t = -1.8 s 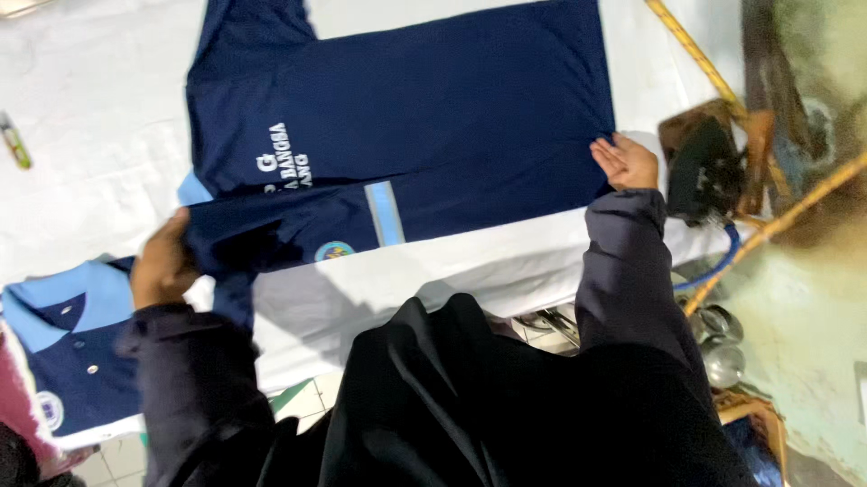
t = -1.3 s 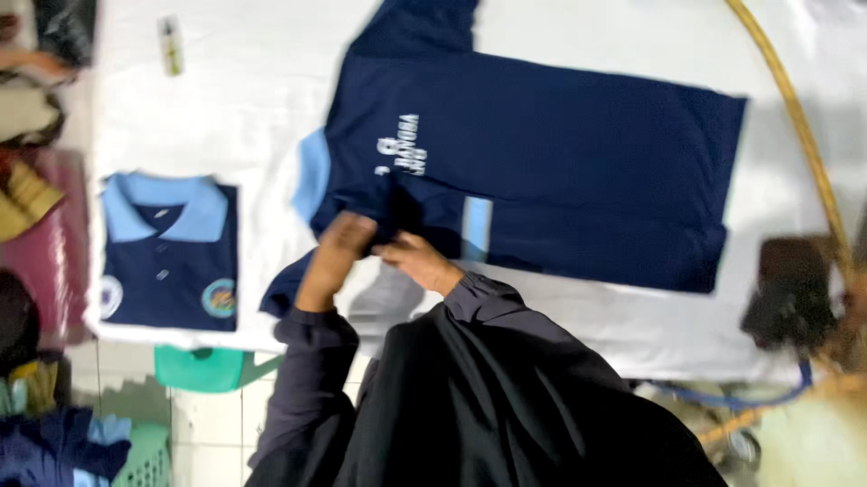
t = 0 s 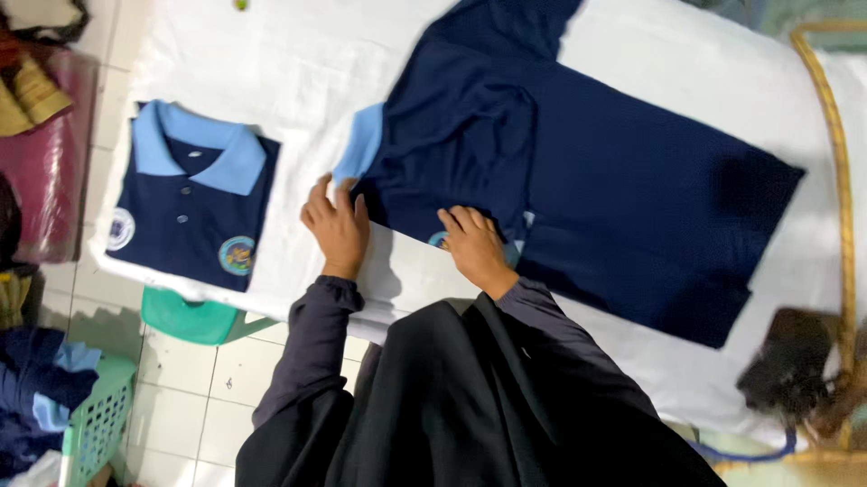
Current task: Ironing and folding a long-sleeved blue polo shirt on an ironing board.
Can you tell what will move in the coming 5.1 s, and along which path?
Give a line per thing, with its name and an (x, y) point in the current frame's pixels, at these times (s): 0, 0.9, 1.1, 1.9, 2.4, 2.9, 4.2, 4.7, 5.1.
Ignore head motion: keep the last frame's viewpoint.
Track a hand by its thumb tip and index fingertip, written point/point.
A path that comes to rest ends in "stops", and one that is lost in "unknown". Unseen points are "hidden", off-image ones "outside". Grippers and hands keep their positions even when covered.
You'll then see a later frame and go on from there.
navy long-sleeved polo shirt: (555, 189) (560, 185) (572, 181) (562, 182) (556, 175) (562, 183) (555, 166) (560, 182) (576, 177)
left hand: (364, 198)/(358, 190) (539, 204)/(535, 201) (538, 211)/(539, 198) (498, 252)/(501, 216) (502, 228)/(502, 219) (420, 174)/(408, 141) (390, 178)/(381, 158) (376, 188)/(379, 169) (390, 188)/(385, 171)
right hand: (446, 237)/(438, 211) (736, 283)/(741, 282) (721, 294)/(743, 286) (521, 239)/(521, 234) (585, 369)/(587, 373) (547, 192)/(535, 183) outside (677, 113)/(689, 112) (809, 182)/(819, 156)

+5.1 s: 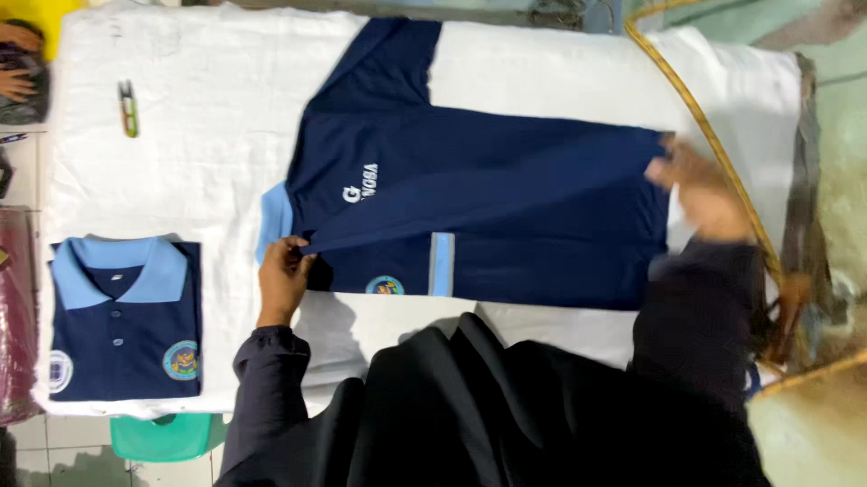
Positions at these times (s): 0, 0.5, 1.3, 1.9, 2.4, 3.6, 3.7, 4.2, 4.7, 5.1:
navy long-sleeved polo shirt: (467, 203) (472, 204) (475, 206) (483, 205) (482, 207) (454, 206) (454, 208) (462, 223) (433, 212) (474, 237)
left hand: (311, 257)/(301, 243) (313, 257)/(305, 252) (318, 261)/(314, 253) (456, 256)/(444, 199) (401, 255)/(375, 211) (300, 174)/(301, 156) (299, 173)/(298, 164) (296, 168)/(300, 167) (297, 167)/(300, 166) (289, 165)/(300, 171)
right hand: (651, 157)/(654, 132) (597, 263)/(599, 265) (589, 263)/(595, 258) (609, 266)/(625, 246) (562, 263)/(592, 238) (626, 158)/(607, 138) (636, 188)/(619, 166) (580, 157)/(574, 157) (430, 87)/(434, 79) (466, 283)/(472, 288)

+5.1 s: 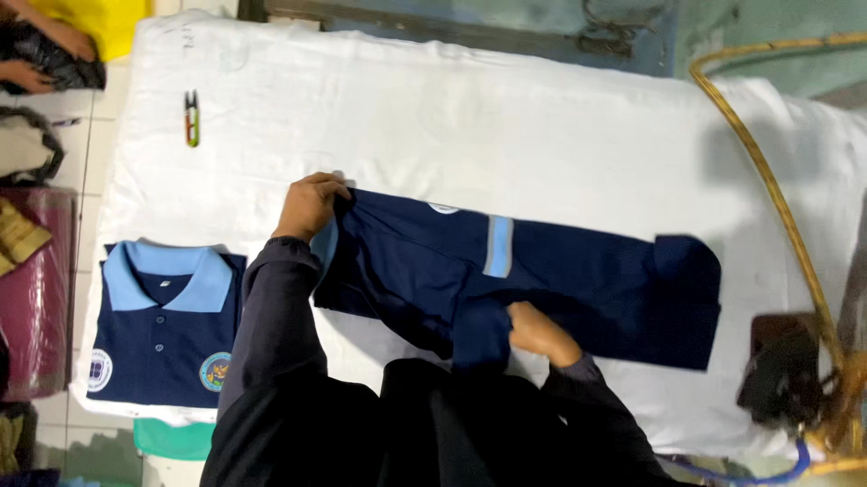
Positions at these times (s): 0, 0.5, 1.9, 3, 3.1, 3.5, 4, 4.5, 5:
left hand: (338, 189)/(348, 196) (452, 243)/(436, 201) (535, 294)/(535, 279) (520, 287)/(518, 281) (522, 291)/(519, 284) (414, 213)/(386, 188) (364, 210)/(362, 193) (349, 224)/(366, 221) (350, 230)/(374, 229)
right hand: (501, 322)/(506, 328) (542, 257)/(541, 247) (707, 269)/(712, 282) (694, 334)/(692, 329) (697, 336)/(694, 330) (667, 279)/(693, 258) (520, 259)/(530, 228) (486, 385)/(486, 373) (656, 332)/(660, 332)

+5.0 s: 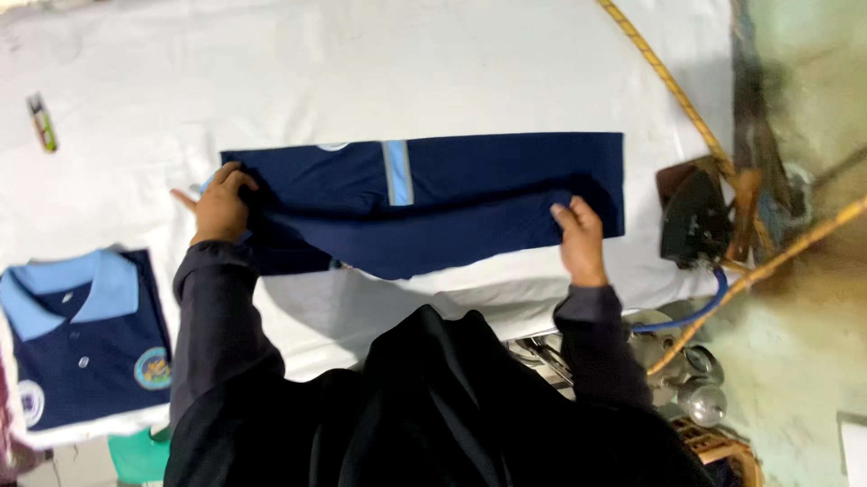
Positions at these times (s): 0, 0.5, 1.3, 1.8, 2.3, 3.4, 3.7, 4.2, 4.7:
black steam iron with wooden handle: (703, 219) (703, 219) (703, 219) (703, 219) (703, 219) (703, 219) (703, 219) (691, 212) (521, 196)
left hand: (231, 194)/(258, 188) (240, 182)/(255, 175) (242, 180)/(254, 175) (389, 246)/(380, 232) (413, 226)/(405, 230) (543, 208)/(542, 167) (552, 221)/(546, 166) (458, 229)/(432, 188) (458, 229)/(432, 188)
right hand: (551, 208)/(554, 206) (550, 187)/(557, 190) (569, 175)/(580, 179) (554, 170)/(557, 162) (560, 176)/(571, 155) (586, 192)/(605, 195) (713, 208)/(767, 197) (686, 214)/(731, 199) (539, 201)/(546, 178)

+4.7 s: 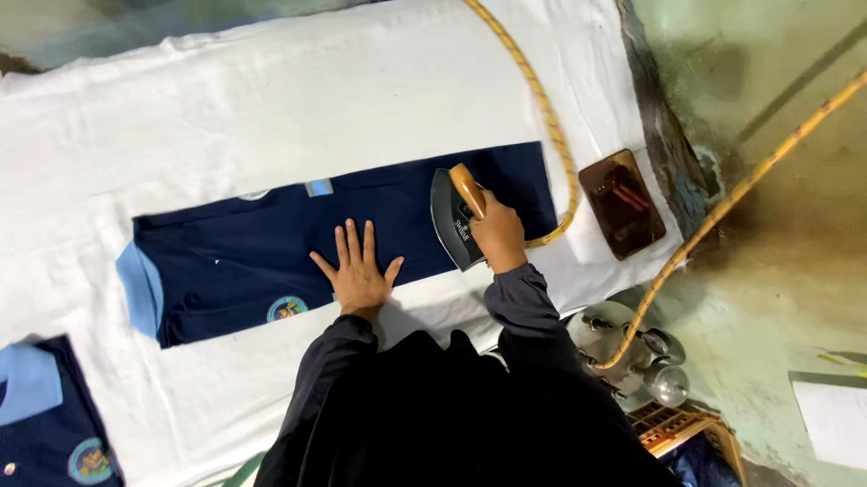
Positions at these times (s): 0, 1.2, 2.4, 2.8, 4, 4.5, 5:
navy long-sleeved polo shirt: (345, 239) (345, 239) (357, 233) (306, 247) (302, 248) (305, 247) (298, 252)
black steam iron with wooden handle: (461, 216) (589, 217) (620, 199) stops
left hand: (402, 259)/(370, 223) (453, 258)/(434, 215) (479, 243)/(462, 204) (319, 229)/(327, 218) (362, 234)/(322, 201) (244, 236)/(194, 222) (413, 267)/(394, 223)
right hand: (476, 220)/(480, 197) (606, 216)/(662, 177) (512, 189)/(518, 171) (372, 244)/(372, 203) (415, 248)/(422, 215) (422, 246)/(432, 213) (411, 235)/(420, 227)

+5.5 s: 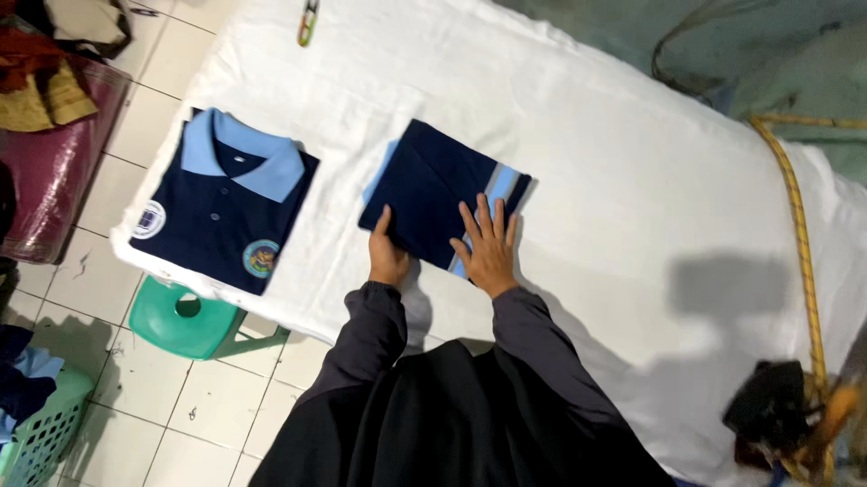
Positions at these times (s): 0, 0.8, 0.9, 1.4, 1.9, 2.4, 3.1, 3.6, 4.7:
navy long-sleeved polo shirt: (444, 198) (444, 205) (441, 208) (428, 210) (515, 226) (624, 292) (595, 278) (591, 277) (603, 282)
left hand: (392, 203)/(398, 196) (418, 181)/(408, 150) (394, 183)/(379, 158) (389, 219)/(370, 223) (451, 218)/(475, 157) (621, 212)/(628, 213) (603, 274)/(607, 235) (597, 304)/(609, 266) (589, 256)/(590, 248)
right hand: (453, 239)/(464, 202) (473, 203)/(495, 173) (480, 192)/(500, 170) (417, 160)/(425, 138) (557, 252)/(565, 221) (561, 319)/(574, 300) (624, 274)/(648, 258) (598, 360)/(596, 353) (810, 422)/(815, 429)

